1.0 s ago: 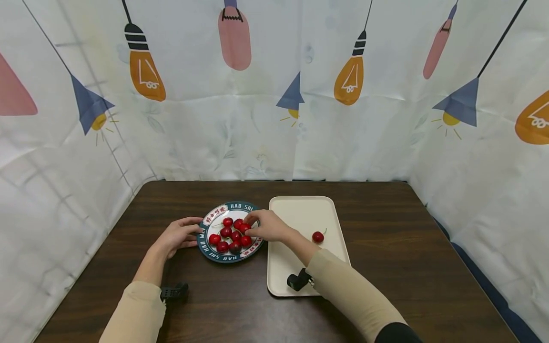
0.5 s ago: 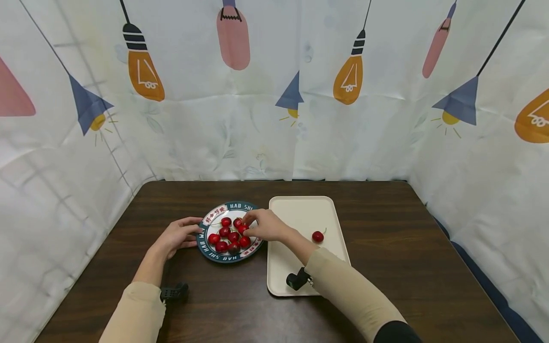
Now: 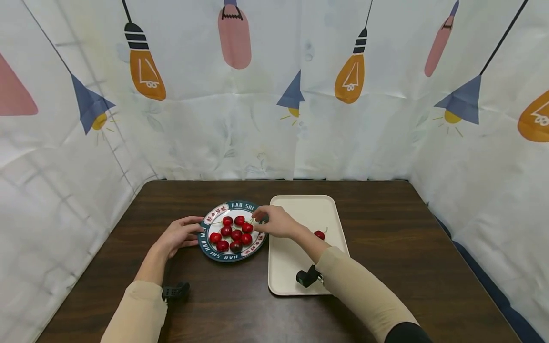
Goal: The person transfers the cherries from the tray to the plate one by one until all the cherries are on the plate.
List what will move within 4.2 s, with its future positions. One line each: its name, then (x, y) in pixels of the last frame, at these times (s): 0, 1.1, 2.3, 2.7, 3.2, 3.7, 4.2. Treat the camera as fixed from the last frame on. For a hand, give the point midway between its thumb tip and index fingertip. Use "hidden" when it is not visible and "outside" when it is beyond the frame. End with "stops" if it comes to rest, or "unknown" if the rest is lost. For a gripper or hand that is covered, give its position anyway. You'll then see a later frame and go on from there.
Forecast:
red cherry: (320, 235) (320, 235) (317, 234) (313, 229) (297, 224) (279, 224) (265, 227)
right hand: (244, 224) (290, 224) (308, 237) (303, 231) (287, 225) (268, 226) (254, 228)

